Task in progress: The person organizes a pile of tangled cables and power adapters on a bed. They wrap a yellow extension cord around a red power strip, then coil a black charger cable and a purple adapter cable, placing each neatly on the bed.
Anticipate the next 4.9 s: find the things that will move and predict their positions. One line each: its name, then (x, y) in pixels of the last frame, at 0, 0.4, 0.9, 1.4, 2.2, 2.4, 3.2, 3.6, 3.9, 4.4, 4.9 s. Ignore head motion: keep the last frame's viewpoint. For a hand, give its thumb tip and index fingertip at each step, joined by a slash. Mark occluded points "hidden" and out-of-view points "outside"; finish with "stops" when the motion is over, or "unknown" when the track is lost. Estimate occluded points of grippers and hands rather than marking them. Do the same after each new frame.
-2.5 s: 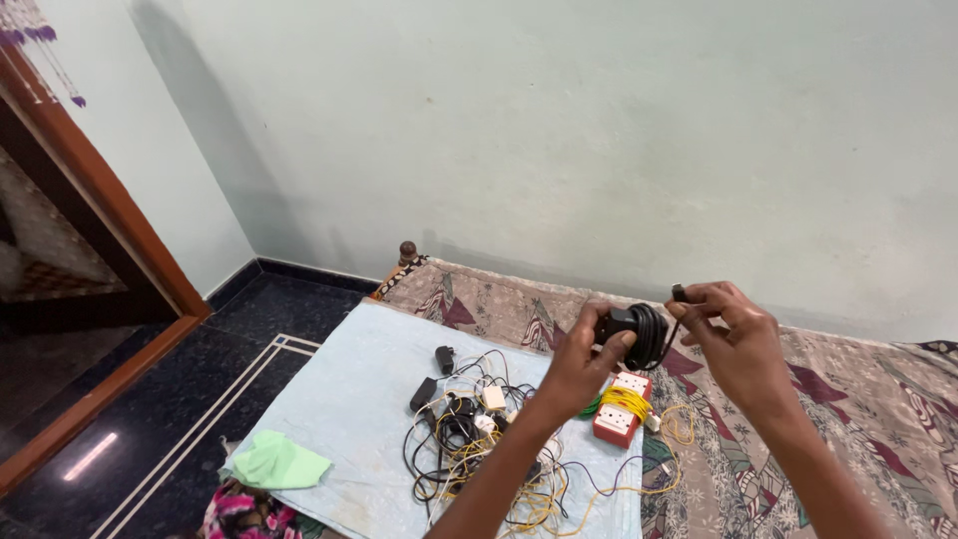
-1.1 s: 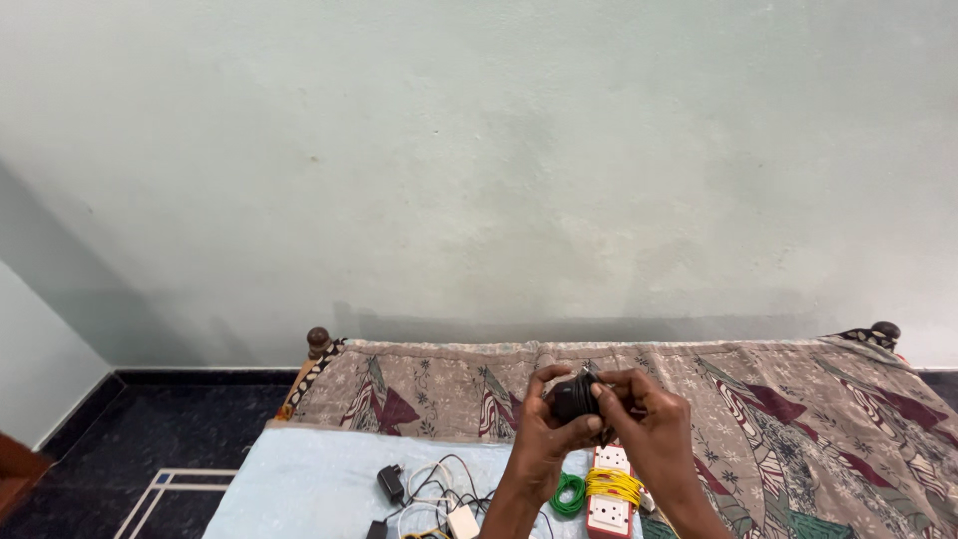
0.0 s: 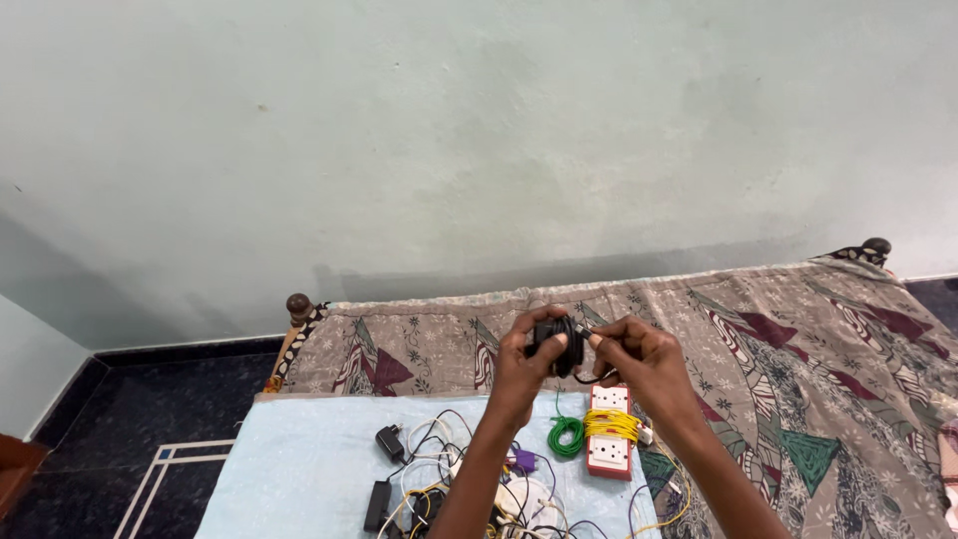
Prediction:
black charger with cable: (557, 344) (562, 343) (561, 348) (560, 339) (564, 330) (562, 328) (580, 340) (599, 337) (604, 357) (664, 360) (701, 374)
left hand: (566, 344)/(566, 316) (573, 352)/(571, 317) (567, 345)/(572, 315) (579, 357)/(568, 314) (584, 347)/(572, 305) (583, 344)/(573, 301) (599, 351)/(587, 309) (620, 358)/(606, 314) (625, 378)/(617, 315) (689, 377)/(675, 330) (730, 393)/(701, 338)
right hand: (599, 343)/(594, 341) (604, 343)/(598, 340) (594, 342)/(588, 342) (598, 340)/(592, 339) (596, 338)/(594, 342) (596, 331)/(594, 333) (608, 347)/(594, 317) (611, 310)/(620, 303) (609, 327)/(617, 314) (643, 312)/(646, 318) (675, 323)/(682, 332)

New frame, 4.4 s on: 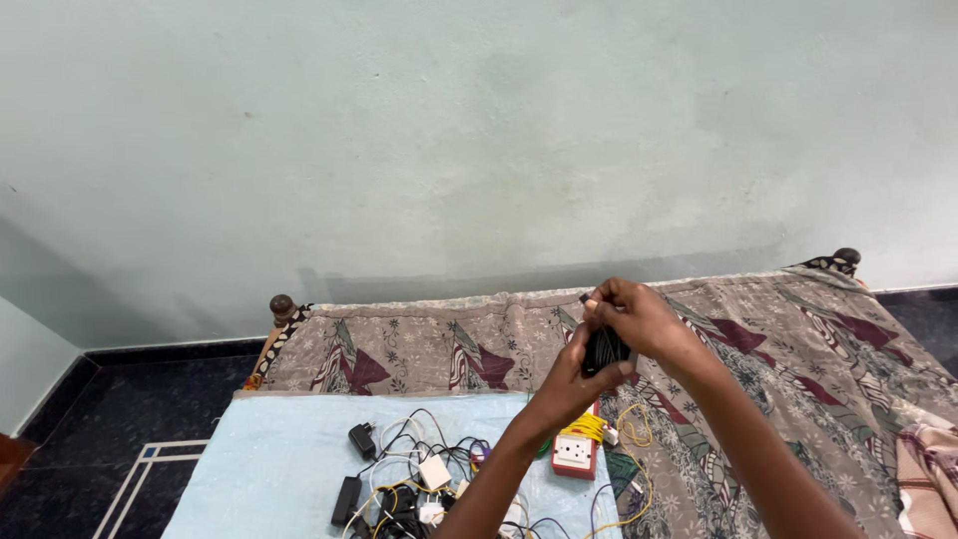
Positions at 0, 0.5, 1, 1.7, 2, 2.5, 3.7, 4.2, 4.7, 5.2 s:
black charger with cable: (605, 349) (639, 363) (603, 367) (604, 410) (594, 408) (577, 395) (564, 361) (554, 358) (560, 368) (555, 361)
left hand: (621, 363)/(616, 321) (655, 377)/(640, 329) (619, 366)/(602, 351) (598, 388)/(601, 393) (583, 384)/(593, 391) (557, 375)/(583, 385) (533, 340)/(553, 338) (522, 345)/(539, 329) (524, 348)/(540, 344) (521, 350)/(525, 351)
right hand: (588, 304)/(594, 310) (620, 315)/(629, 325) (620, 345)/(612, 329) (628, 374)/(612, 369) (621, 388)/(605, 379) (602, 391)/(591, 392) (586, 358)/(577, 351) (578, 388)/(577, 371) (578, 405)/(583, 390) (579, 396)/(587, 386)

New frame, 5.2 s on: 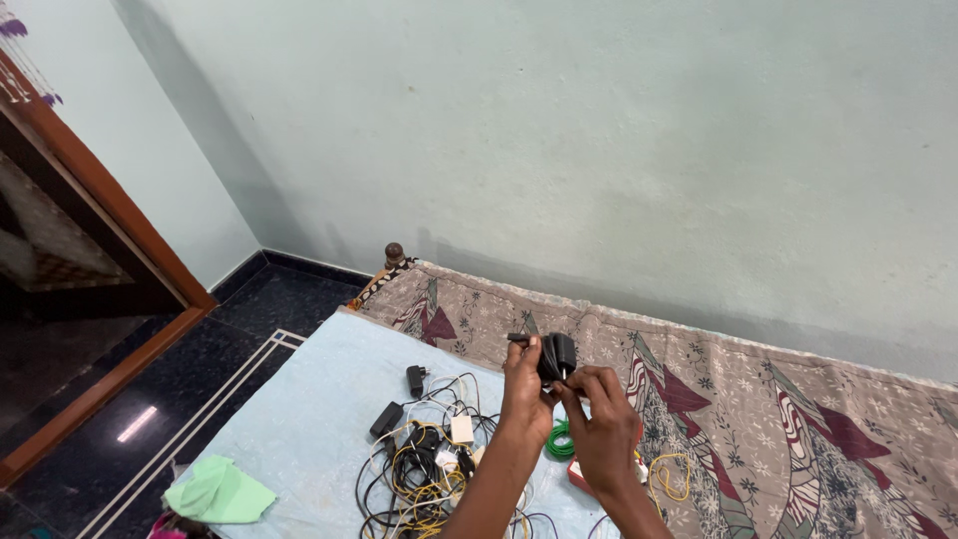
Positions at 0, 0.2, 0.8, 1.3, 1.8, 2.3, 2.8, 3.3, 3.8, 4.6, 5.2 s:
black charger with cable: (555, 356) (551, 356) (550, 359) (563, 372) (550, 410) (538, 423) (498, 484) (549, 473) (550, 428) (554, 418) (554, 414)
left hand: (532, 339)/(537, 341) (524, 336)/(530, 342) (521, 331)/(533, 335) (548, 339)/(550, 351) (551, 375)/(550, 368) (551, 393)/(546, 388) (523, 469)/(528, 474) (533, 487)/(535, 472) (534, 487)/(530, 449) (527, 489)/(538, 473) (506, 484)/(503, 470)
right hand: (559, 391)/(570, 385) (556, 394)/(563, 388) (551, 397)/(559, 332) (553, 407)/(564, 354) (553, 441)/(565, 367) (541, 457)/(555, 393) (497, 515)/(519, 460) (542, 495)/(565, 475) (542, 456)/(565, 426) (568, 429)/(592, 425) (530, 468)/(534, 468)

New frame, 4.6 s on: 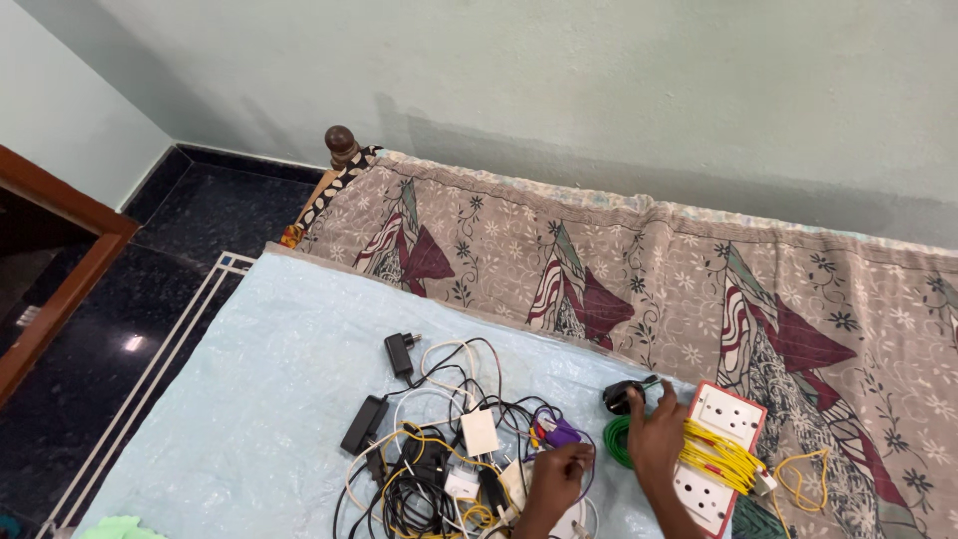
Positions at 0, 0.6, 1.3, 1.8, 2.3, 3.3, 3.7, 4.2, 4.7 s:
purple adapter with cable: (563, 434) (566, 435) (506, 435) (425, 494) outside outside (264, 452) outside outside
left hand: (578, 468)/(591, 446) (547, 457)/(541, 437) (506, 454)/(492, 411) (449, 424)/(445, 384) (485, 455)/(511, 411) (418, 503)/(422, 424) (357, 328)/(375, 303) outside/(339, 496) (339, 491)/(366, 404)
right hand: (632, 391)/(666, 381) (581, 444)/(584, 440) (540, 399)/(517, 401) (503, 501)/(476, 498) outside (452, 531)/(494, 508) outside (516, 495)/(521, 472) outside/(425, 537)

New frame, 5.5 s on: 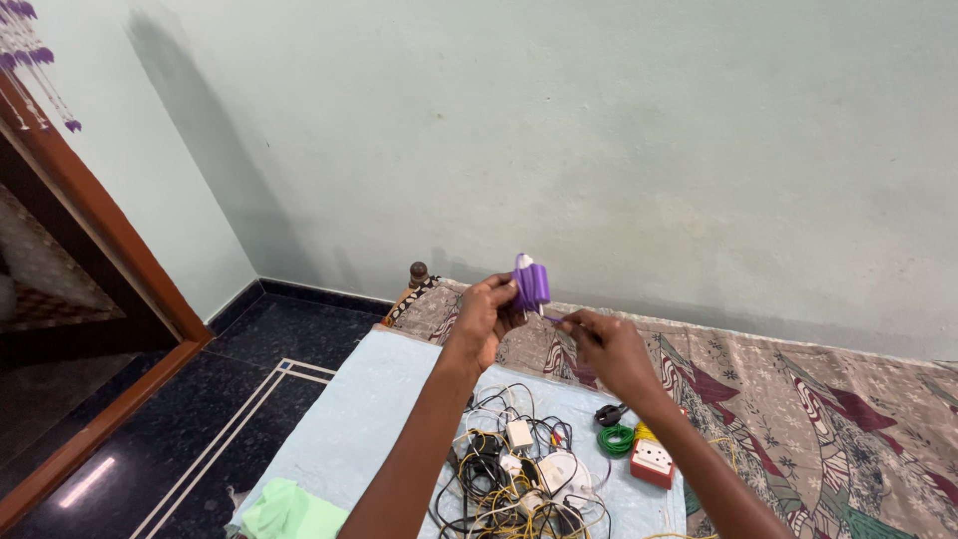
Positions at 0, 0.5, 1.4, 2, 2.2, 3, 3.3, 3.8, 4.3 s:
purple adapter with cable: (531, 286) (570, 327) (533, 284) (523, 253) (546, 252) (589, 321) (580, 306) (559, 288) (588, 305)
left hand: (515, 284)/(525, 278) (563, 321)/(560, 309) (525, 282)/(520, 279) (506, 252)/(518, 257) (526, 253)/(541, 261) (586, 314)/(576, 305) (576, 304)/(564, 293) (551, 285)/(551, 284) (571, 298)/(583, 309)
right hand: (572, 327)/(565, 327) (587, 298)/(588, 305) (550, 320)/(548, 308) (572, 313)/(566, 308) (606, 305)/(597, 311) (615, 286)/(616, 295) (607, 288)/(610, 295) (578, 321)/(574, 321) (593, 353)/(585, 354)

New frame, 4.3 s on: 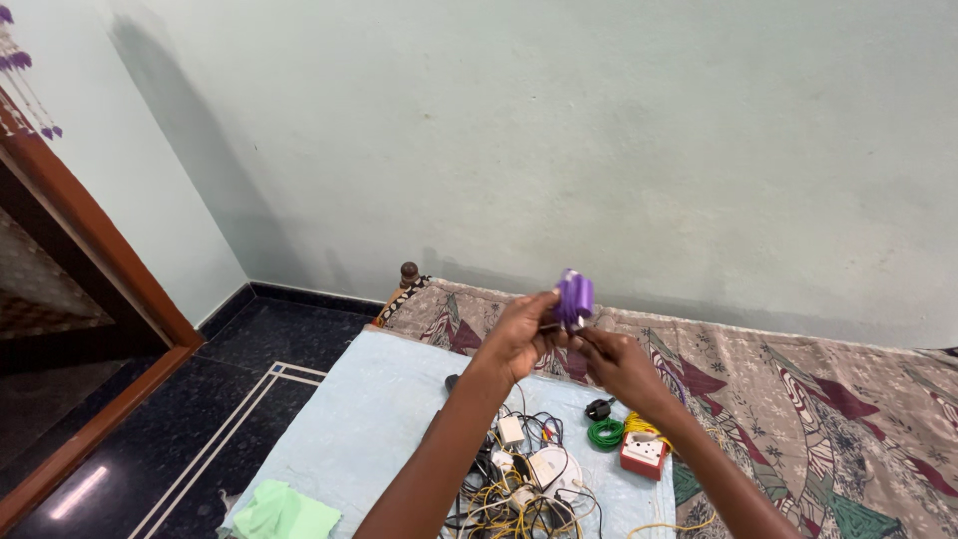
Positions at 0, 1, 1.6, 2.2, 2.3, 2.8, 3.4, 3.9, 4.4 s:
purple adapter with cable: (573, 299) (558, 304) (580, 278) (587, 341) (581, 339) (559, 322) (564, 315) (567, 315) (568, 322)
left hand: (556, 292)/(568, 303) (552, 297)/(554, 302) (565, 272)/(573, 281) (582, 331)/(584, 334) (576, 330)/(579, 332) (552, 319)/(559, 304) (547, 309)/(562, 294) (554, 307)/(568, 292) (560, 315)/(570, 304)
right hand: (579, 347)/(572, 348) (575, 305)/(582, 314) (596, 317)/(596, 331) (609, 317)/(614, 326) (605, 315)/(604, 322) (592, 311)/(576, 299) (591, 301)/(589, 289) (591, 304)/(591, 301) (604, 317)/(598, 311)

